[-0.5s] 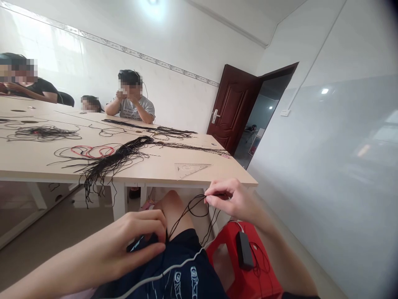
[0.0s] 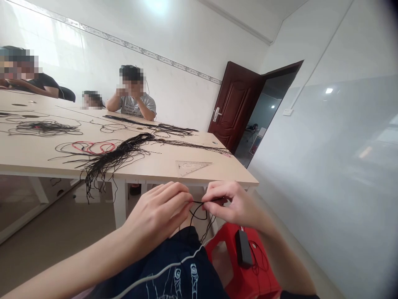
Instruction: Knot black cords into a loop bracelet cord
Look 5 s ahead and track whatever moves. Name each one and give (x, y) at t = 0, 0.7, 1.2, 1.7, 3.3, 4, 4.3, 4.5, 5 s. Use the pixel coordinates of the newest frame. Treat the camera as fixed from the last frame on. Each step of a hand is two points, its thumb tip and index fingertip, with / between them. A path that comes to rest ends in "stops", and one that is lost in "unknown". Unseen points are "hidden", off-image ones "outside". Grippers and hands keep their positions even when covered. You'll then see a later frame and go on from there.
black bracelet cord: (200, 206) (200, 212) (199, 210) (208, 204) (202, 209) (212, 204) (212, 199) (219, 189) (214, 190)
left hand: (188, 202)/(191, 205) (185, 199)/(188, 203) (181, 198)/(183, 199) (168, 204)/(168, 208) unknown
right hand: (205, 208)/(200, 215) (204, 214)/(201, 222) (204, 212)/(202, 221) (216, 201)/(213, 208) (209, 210)/(206, 217) (218, 206)/(217, 214) (222, 198)/(220, 206) (231, 187)/(228, 195) (222, 187)/(220, 194)

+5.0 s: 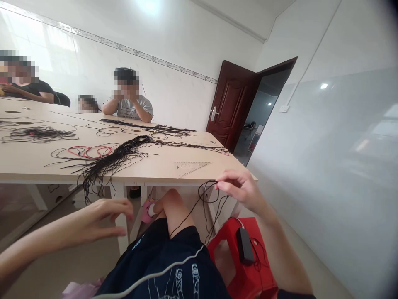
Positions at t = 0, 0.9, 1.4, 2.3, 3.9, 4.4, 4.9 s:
black bracelet cord: (210, 188) (203, 199) (206, 198) (198, 202) (207, 176) (202, 177) (190, 185)
left hand: (123, 220)/(129, 223) (192, 209)/(196, 213) (172, 226)/(186, 219) (205, 189)/(203, 188) unknown
right hand: (218, 184)/(216, 192) (207, 199)/(204, 206) (212, 198)/(209, 205) (205, 203)/(202, 208) (221, 167)/(216, 170) (211, 174)/(206, 178) (197, 185)/(193, 190)

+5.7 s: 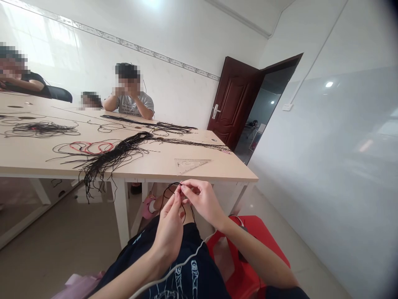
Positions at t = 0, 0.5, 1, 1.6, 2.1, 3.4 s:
black bracelet cord: (179, 188) (180, 188) (181, 189) (184, 191) (185, 190) (195, 186)
left hand: (183, 191)/(186, 186) (183, 189)/(185, 185) (182, 191)/(182, 187) (187, 196)/(185, 193) (184, 200)/(184, 196) (186, 206)/(179, 195)
right hand: (182, 187)/(176, 188) (181, 187)/(175, 192) (182, 186)/(178, 193) (186, 187)/(183, 193) (187, 187)/(186, 192) (198, 180)/(196, 187)

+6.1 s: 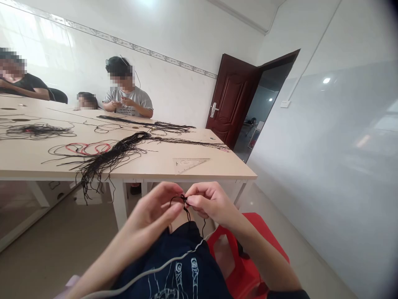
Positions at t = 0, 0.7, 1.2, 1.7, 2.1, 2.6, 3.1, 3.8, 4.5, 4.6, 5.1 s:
black bracelet cord: (185, 201) (186, 197) (188, 202) (190, 205) (191, 203) (192, 206) (191, 192) (189, 186) (188, 191) (188, 192) (189, 198)
left hand: (178, 200)/(181, 192) (187, 194)/(186, 198) (179, 190)/(178, 200) (180, 183)/(183, 194) (177, 180)/(179, 189) (174, 176)/(178, 184) (185, 201)/(185, 205) (186, 199)/(190, 203) (188, 191)/(183, 189) (188, 193)/(185, 192) (182, 196)/(186, 194)
right hand: (187, 200)/(187, 207) (188, 195)/(185, 203) (190, 198)/(190, 205) (192, 210)/(194, 217) (192, 204)/(195, 213) (194, 210)/(194, 220) (193, 191)/(190, 202) (191, 187)/(182, 192) (192, 191)/(185, 199) (191, 193)/(184, 201) (191, 196)/(182, 206)

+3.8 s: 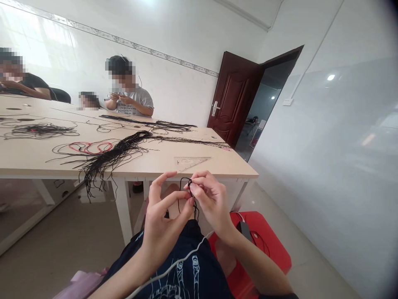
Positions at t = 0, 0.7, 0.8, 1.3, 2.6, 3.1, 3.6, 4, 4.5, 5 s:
black bracelet cord: (189, 184) (189, 190) (188, 190) (189, 196) (187, 203) (191, 205) (191, 200) (193, 200) (193, 203) (191, 204)
left hand: (187, 198)/(190, 201) (188, 189)/(184, 187) (189, 191)/(185, 190) (182, 194)/(186, 192) (179, 194)/(188, 198) (178, 194)/(185, 199) (181, 202)/(185, 200) (182, 200)/(188, 201) (182, 205)/(189, 205) (179, 200)/(189, 205)
right hand: (191, 185)/(183, 190) (192, 189)/(186, 197) (192, 191)/(185, 199) (191, 194)/(182, 204) (188, 204)/(178, 209) (190, 207)/(189, 221) (194, 199)/(189, 212) (195, 199)/(189, 207) (196, 204)/(192, 215) (194, 207)/(182, 214)

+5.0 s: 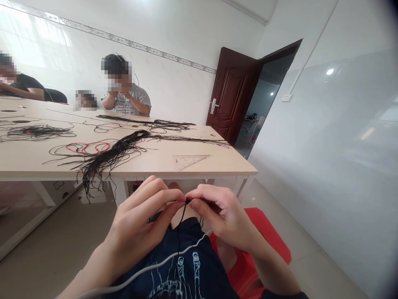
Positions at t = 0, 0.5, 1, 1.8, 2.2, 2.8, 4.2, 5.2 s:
black bracelet cord: (187, 202) (188, 203) (188, 205) (190, 208) (190, 203) (189, 202) (191, 212) (189, 205)
left hand: (175, 198)/(184, 203) (176, 196)/(185, 202) (177, 198)/(186, 205) (181, 204)/(191, 204) (179, 209)/(179, 204) (185, 207)/(187, 218) (182, 198)/(187, 209) (185, 205)/(189, 206)
right hand: (189, 205)/(178, 212) (188, 206)/(179, 214) (190, 207)/(185, 219) (190, 205)/(184, 217) (191, 204)/(188, 216) (192, 204)/(189, 215) (192, 211)/(191, 223) (194, 208)/(186, 218)

